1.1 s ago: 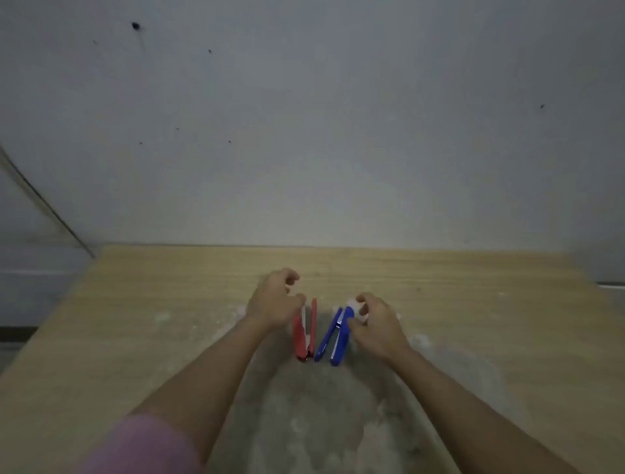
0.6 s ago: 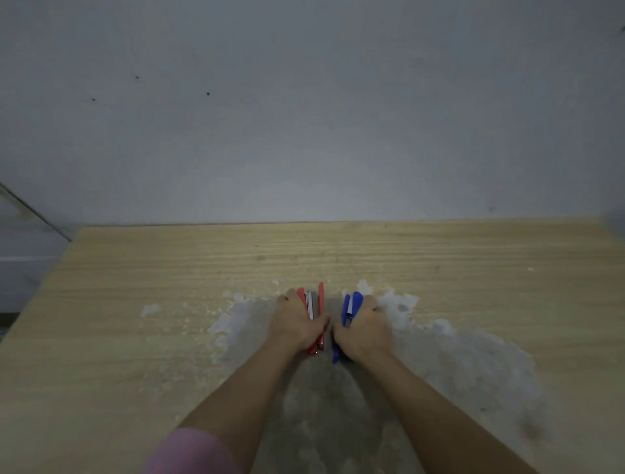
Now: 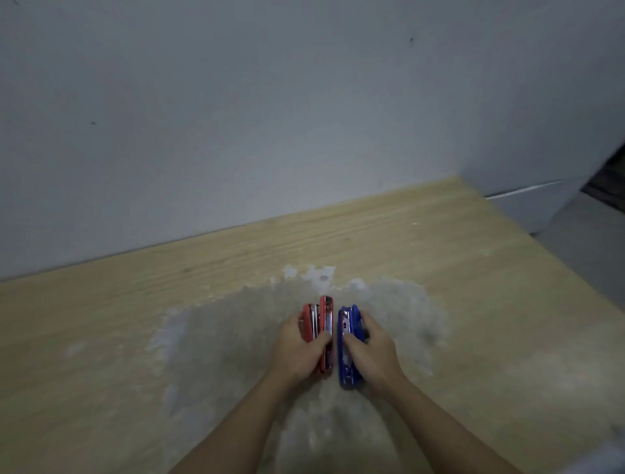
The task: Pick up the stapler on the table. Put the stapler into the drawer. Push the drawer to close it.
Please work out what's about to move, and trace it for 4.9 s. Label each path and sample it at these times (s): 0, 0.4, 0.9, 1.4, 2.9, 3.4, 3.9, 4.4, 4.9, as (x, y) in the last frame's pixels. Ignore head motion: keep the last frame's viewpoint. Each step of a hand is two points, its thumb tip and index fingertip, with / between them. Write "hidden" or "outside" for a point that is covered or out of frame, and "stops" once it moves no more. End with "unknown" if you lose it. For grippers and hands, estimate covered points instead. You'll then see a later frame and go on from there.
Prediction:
red stapler: (318, 332) (467, 393) (618, 449) outside outside outside outside hidden hidden
blue stapler: (350, 344) (501, 411) outside outside outside outside outside hidden hidden
white drawer: hidden outside outside outside outside outside outside (568, 450) (563, 448)
left hand: (329, 330)/(324, 317) (476, 390)/(454, 356) outside/(593, 405) outside/(617, 451) outside/(552, 455) outside outside outside outside
right hand: (348, 335)/(339, 322) (500, 394)/(500, 366) (612, 457)/outside (614, 473)/outside (591, 453)/(605, 448) outside outside (574, 452)/(566, 440) (580, 462)/(561, 428)

